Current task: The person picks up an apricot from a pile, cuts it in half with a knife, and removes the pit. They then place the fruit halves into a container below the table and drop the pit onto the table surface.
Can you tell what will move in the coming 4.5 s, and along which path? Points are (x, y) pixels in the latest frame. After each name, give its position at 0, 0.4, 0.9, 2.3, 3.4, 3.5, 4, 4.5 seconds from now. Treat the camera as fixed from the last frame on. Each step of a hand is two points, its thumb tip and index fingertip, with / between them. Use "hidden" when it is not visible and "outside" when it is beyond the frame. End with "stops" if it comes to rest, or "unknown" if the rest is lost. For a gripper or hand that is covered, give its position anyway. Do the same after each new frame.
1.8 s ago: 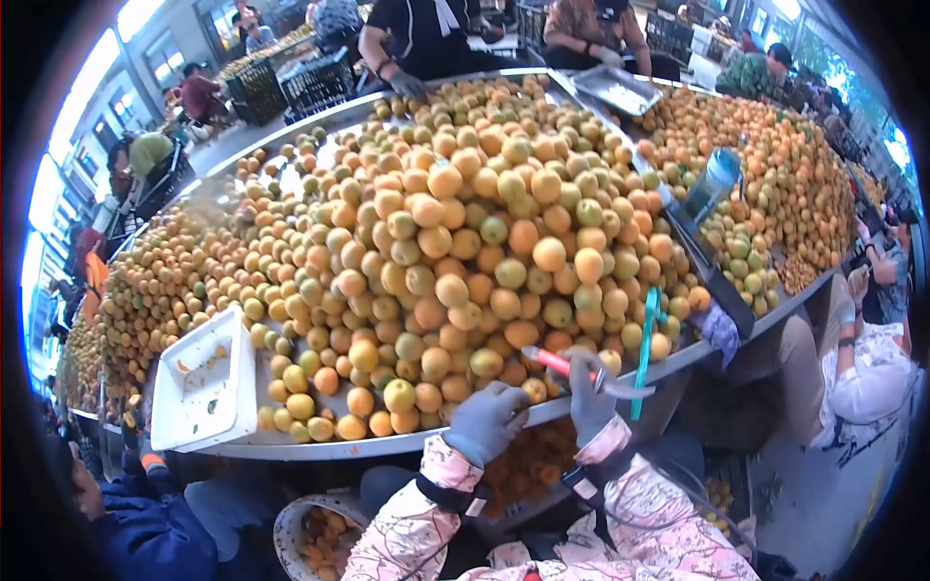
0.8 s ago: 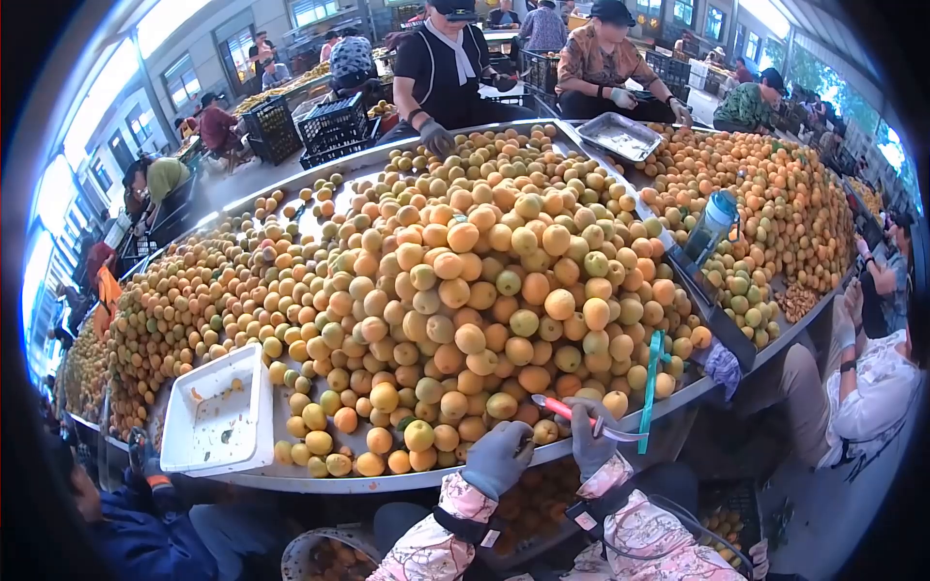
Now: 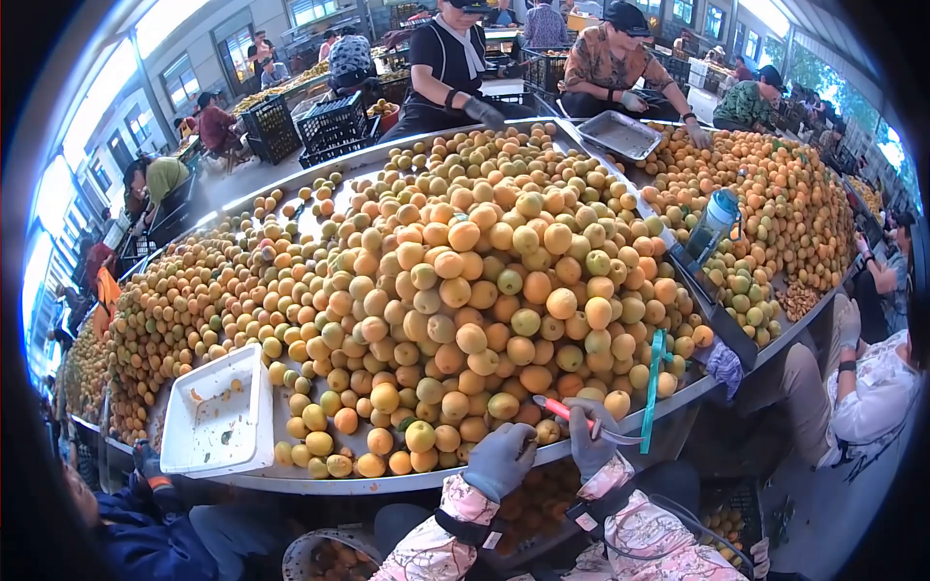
red-handled knife with curved blade: (584, 420) (583, 420) (581, 422) (600, 304) (582, 409) (583, 417) (566, 449) (562, 458)
yellow-orange apricot: (561, 302) (561, 302) (561, 302) (561, 304) (522, 413) (519, 416) (512, 435) (515, 440)
left hand: (537, 444)/(532, 435) (538, 444)/(531, 436) (538, 446)/(531, 438) (529, 421)/(529, 414) (529, 425)/(512, 387) (527, 430)/(516, 392) (525, 452)/(525, 413) (529, 458)/(531, 421)
right hand: (576, 409)/(570, 404) (575, 410)/(570, 404) (572, 412)/(569, 405) (568, 299)/(581, 300) (565, 415)/(568, 414) (568, 426)/(569, 406) (563, 466)/(546, 434) (555, 474)/(541, 442)

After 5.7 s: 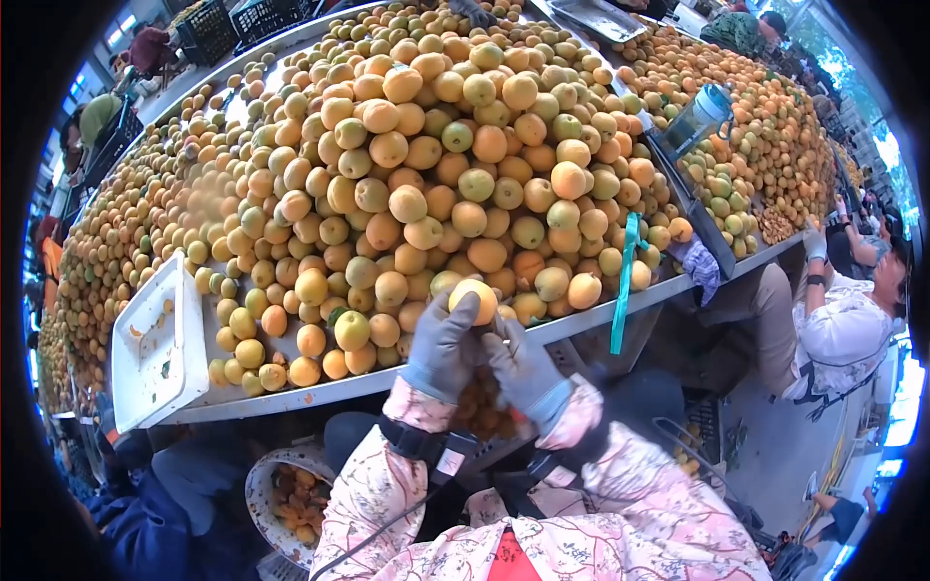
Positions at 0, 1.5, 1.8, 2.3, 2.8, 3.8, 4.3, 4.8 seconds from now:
red-handled knife with curved blade: (507, 346) (493, 333) (508, 343) (481, 340) (478, 330) (523, 399) (530, 373) (529, 398)
yellow-orange apricot: (472, 302) (468, 274) (472, 281) (454, 292) (446, 301) (493, 329) (484, 331) (446, 313)
left hand: (466, 297)/(478, 282) (456, 283)/(475, 275) (468, 289)/(495, 277) (477, 278)/(463, 276) (436, 288)/(461, 288) (510, 331)/(491, 316) (483, 322)/(484, 306) (423, 288)/(457, 288)
right hand: (485, 340)/(479, 327) (473, 310)/(480, 302) (482, 315)/(481, 309) (467, 330)/(483, 322) (456, 333)/(470, 278) (492, 363)/(486, 308) (516, 339)/(518, 300) (539, 407)/(525, 357)

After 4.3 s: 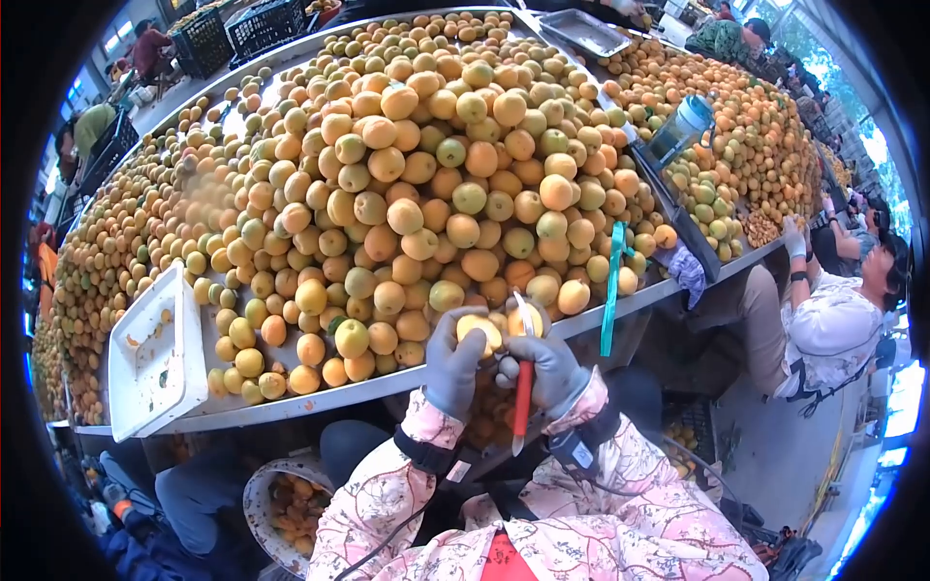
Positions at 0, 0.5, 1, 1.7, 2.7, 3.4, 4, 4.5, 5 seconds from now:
red-handled knife with curved blade: (525, 375) (524, 401) (527, 292) (523, 319) (528, 319) (554, 335) (539, 347) (549, 346) (540, 343)
yellow-orange apricot: (480, 336) (444, 318) (449, 316) (435, 312) (443, 317) (458, 320) (453, 318) (458, 324) (451, 316)
left hand: (479, 326)/(479, 312) (422, 294)/(454, 294) (427, 289)/(456, 298) (407, 294)/(428, 295) (419, 296)/(444, 299) (444, 295)/(474, 293) (446, 299)/(454, 292) (445, 291)/(479, 301) (437, 311)/(454, 291)
right hand: (510, 342)/(511, 306) (534, 409)/(519, 361) (516, 260)/(513, 219) (494, 316)/(486, 309) (494, 299)/(472, 309) (529, 305)/(500, 308) (516, 324)/(489, 317) (527, 318)/(498, 319) (520, 322)/(492, 318)

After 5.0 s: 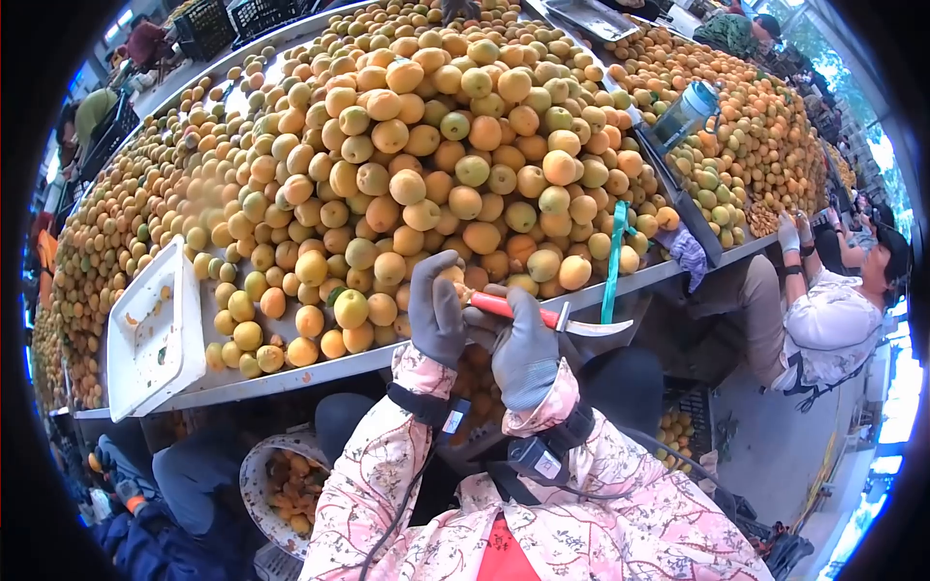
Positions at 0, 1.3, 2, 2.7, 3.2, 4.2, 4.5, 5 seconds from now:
red-handled knife with curved blade: (541, 315) (549, 331) (474, 293) (478, 229) (509, 264) (504, 345) (485, 339) (478, 338)
orange apricot: hidden hidden hidden hidden (463, 296) (435, 296) (439, 290) (433, 286)
left hand: (437, 278)/(455, 261) (478, 298)/(451, 249) (461, 319)/(464, 273) (490, 352)/(490, 321) (468, 315)/(462, 267) (437, 310)/(440, 265) (437, 296)/(437, 266) (420, 283)/(438, 263)
right hand: (520, 293)/(493, 289) (520, 298)/(500, 294) (463, 307)/(480, 288) (473, 246)/(489, 222) (489, 271)/(489, 276) (498, 358)/(491, 309) (476, 354)/(476, 306) (463, 345)/(466, 298)

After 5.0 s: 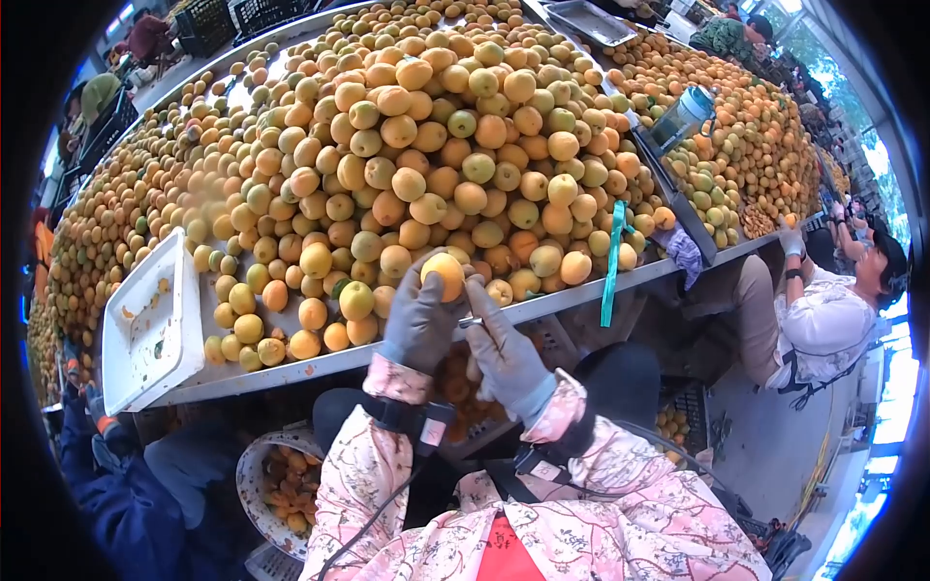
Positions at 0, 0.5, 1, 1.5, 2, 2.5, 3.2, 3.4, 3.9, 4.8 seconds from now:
red-handled knife with curved blade: (485, 328) (478, 323) (481, 320) (477, 311) (457, 276) (445, 283) (453, 300) (459, 303) (474, 287) (548, 340)
orange apricot: (442, 276) (435, 273) (442, 284) (444, 275) (443, 268) (431, 268) (433, 274) (439, 273) (476, 296) (441, 294)
left hand: (430, 273)/(446, 255) (422, 272)/(447, 261) (438, 276)/(450, 262) (434, 267)/(458, 261) (449, 268)/(449, 265) (434, 251)/(432, 270) (424, 258)/(437, 262) (434, 260)/(439, 262) (487, 296)/(478, 278) (409, 263)/(446, 265)
right hand: (471, 335)/(474, 288) (456, 331)/(457, 284) (472, 325)/(474, 329) (456, 316)/(462, 321) (452, 305)/(463, 299) (443, 305)/(456, 299) (442, 317)/(460, 254) (449, 320)/(464, 257) (468, 328)/(475, 280) (526, 298)/(521, 281)

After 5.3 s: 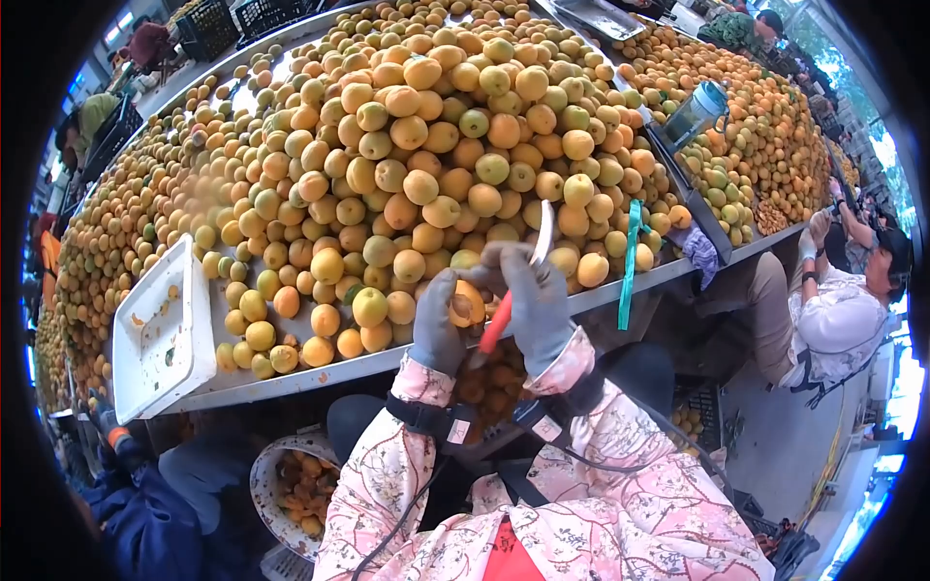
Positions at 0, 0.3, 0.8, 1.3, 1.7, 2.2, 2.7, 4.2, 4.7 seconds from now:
red-handled knife with curved blade: (516, 293) (571, 259) (540, 271) (542, 300) (539, 305) (532, 294) (541, 299) (540, 142) (512, 136)
orange apricot: (464, 304) (464, 303) (452, 300) (451, 300) (458, 308) (455, 293) (404, 268) hidden hidden
left hand: (443, 271)/(471, 278) (439, 269)/(471, 278) (427, 267)/(456, 270) (425, 269)/(456, 280) (463, 290)/(469, 283) (446, 264)/(461, 267) (416, 268)/(393, 242) (505, 282)/(518, 272) (497, 283)/(510, 276)
right hand: (509, 247)/(488, 249) (604, 216)/(573, 207) (506, 264)/(490, 268) (502, 292)/(489, 285) (497, 299)/(489, 293) (502, 278)/(487, 278) (514, 270)/(517, 256) (537, 158)/(547, 155) (518, 156)/(531, 143)

